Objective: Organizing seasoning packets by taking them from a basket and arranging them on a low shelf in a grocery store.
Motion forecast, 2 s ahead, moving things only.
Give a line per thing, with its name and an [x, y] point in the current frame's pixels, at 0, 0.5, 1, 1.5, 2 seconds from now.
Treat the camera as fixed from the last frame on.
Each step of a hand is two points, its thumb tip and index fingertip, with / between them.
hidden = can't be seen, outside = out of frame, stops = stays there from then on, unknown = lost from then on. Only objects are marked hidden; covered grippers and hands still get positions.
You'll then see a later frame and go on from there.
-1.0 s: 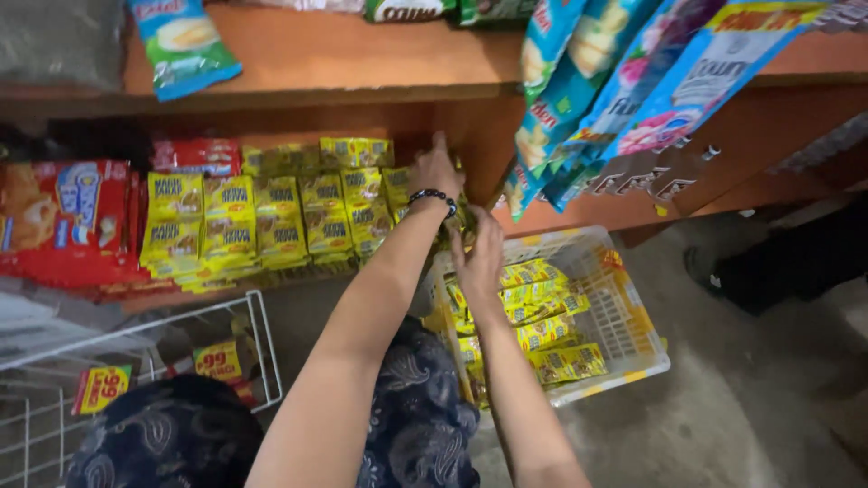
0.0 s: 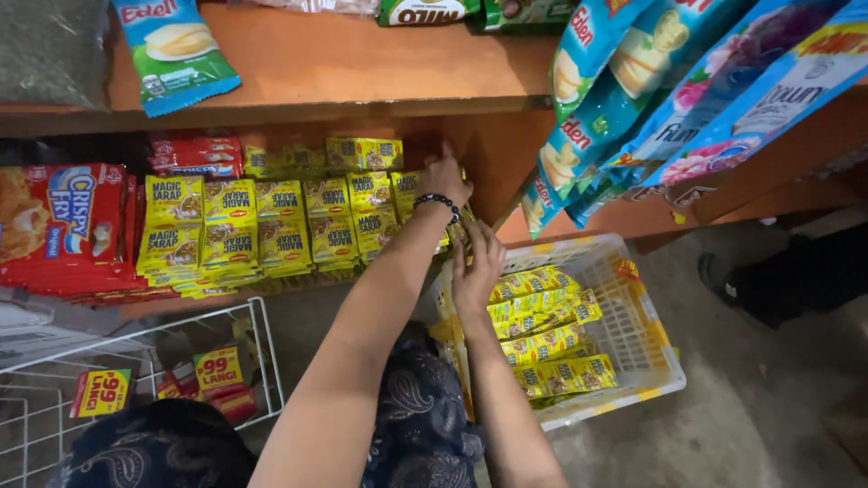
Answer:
left hand: [469, 186]/[445, 143] [464, 189]/[452, 173] [462, 191]/[452, 187] [465, 194]/[461, 176] [468, 198]/[457, 173]

